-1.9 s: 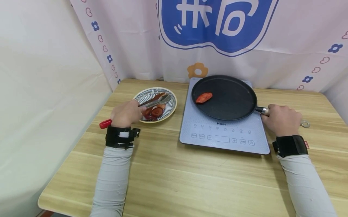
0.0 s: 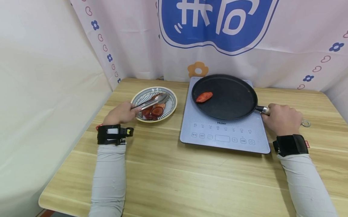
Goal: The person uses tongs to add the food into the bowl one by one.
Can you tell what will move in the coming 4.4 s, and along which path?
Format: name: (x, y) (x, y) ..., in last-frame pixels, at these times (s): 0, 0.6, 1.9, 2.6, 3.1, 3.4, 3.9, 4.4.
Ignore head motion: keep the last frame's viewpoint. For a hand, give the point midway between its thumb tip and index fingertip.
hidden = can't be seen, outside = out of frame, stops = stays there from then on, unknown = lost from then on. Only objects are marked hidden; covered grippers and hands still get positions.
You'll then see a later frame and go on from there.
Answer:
metal tongs with red handle: (143, 105) (143, 106) (143, 105) (145, 104) (147, 104) (148, 103) stops
orange salmon piece: (162, 105) (162, 105) (162, 104) (163, 103) (166, 102) (167, 102) (168, 102) (171, 102)
left hand: (134, 113) (134, 112) (135, 111) (136, 110) (139, 110) (139, 110) (140, 110) (142, 109)

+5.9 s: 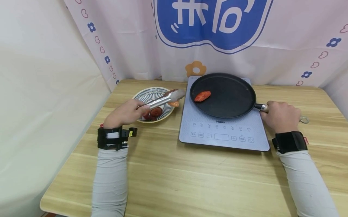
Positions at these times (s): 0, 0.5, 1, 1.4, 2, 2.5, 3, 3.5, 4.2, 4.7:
metal tongs with red handle: (153, 104) (154, 104) (158, 103) (160, 103) (169, 102) (174, 101) (181, 102) (186, 103) (188, 105) (189, 106)
orange salmon piece: (174, 103) (175, 103) (179, 102) (181, 102) (190, 101) (196, 102) (202, 103) (207, 104) (209, 107) (210, 108)
left hand: (143, 112) (144, 111) (149, 110) (151, 109) (158, 109) (165, 109) (172, 109) (176, 109) (179, 111) (179, 111)

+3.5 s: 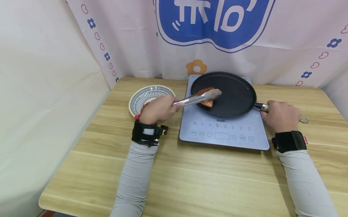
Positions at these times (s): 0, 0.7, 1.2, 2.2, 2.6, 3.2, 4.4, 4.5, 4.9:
metal tongs with red handle: (186, 101) (189, 104) (190, 105) (190, 103) (186, 102) (182, 100) (173, 100) (170, 99) (167, 100)
left hand: (177, 107) (179, 109) (180, 110) (179, 110) (176, 109) (172, 107) (163, 107) (161, 107) (158, 108)

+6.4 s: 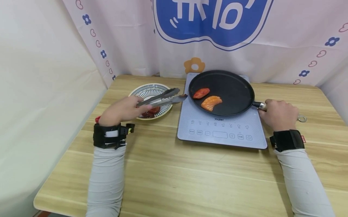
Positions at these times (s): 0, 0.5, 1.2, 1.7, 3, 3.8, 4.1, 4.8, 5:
metal tongs with red handle: (151, 102) (148, 104) (138, 105) (133, 107) (133, 108) (138, 102) (134, 104) (138, 101) (138, 101)
dark red-brown meat piece: (154, 110) (154, 110) (154, 110) (154, 110) (150, 102) (151, 95) (150, 95) (150, 92) (150, 92)
left hand: (143, 110) (141, 110) (133, 111) (129, 111) (127, 113) (130, 110) stops

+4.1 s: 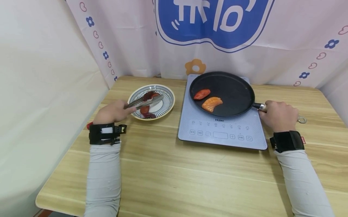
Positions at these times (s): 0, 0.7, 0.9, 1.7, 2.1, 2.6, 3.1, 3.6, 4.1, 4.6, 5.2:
metal tongs with red handle: (135, 104) (139, 102) (139, 102) (139, 101) (139, 102) (138, 101) (139, 101) (139, 101) (141, 99) (143, 98) (144, 97)
dark red-brown meat piece: (151, 96) (152, 93) (152, 93) (153, 92) (153, 92) (153, 92) (154, 92) (154, 90) (157, 89) (159, 88) (161, 86)
left hand: (130, 110) (131, 110) (131, 110) (132, 107) (132, 106) (132, 107) (133, 106) (133, 105) (135, 104) stops

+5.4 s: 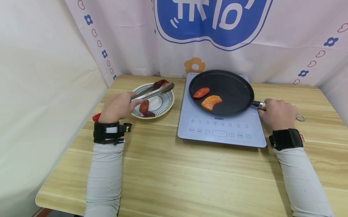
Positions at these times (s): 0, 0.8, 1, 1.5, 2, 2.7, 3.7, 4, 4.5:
metal tongs with red handle: (143, 96) (145, 95) (146, 95) (148, 94) (149, 94) (157, 92) (166, 91) (169, 91) (174, 93)
dark red-brown meat piece: (161, 84) (163, 84) (164, 83) (166, 83) (168, 82) (174, 81) (184, 80) (187, 80) (191, 82)
left hand: (136, 102) (137, 102) (137, 102) (139, 101) (141, 101) (148, 98) (157, 98) (160, 98) (165, 100)

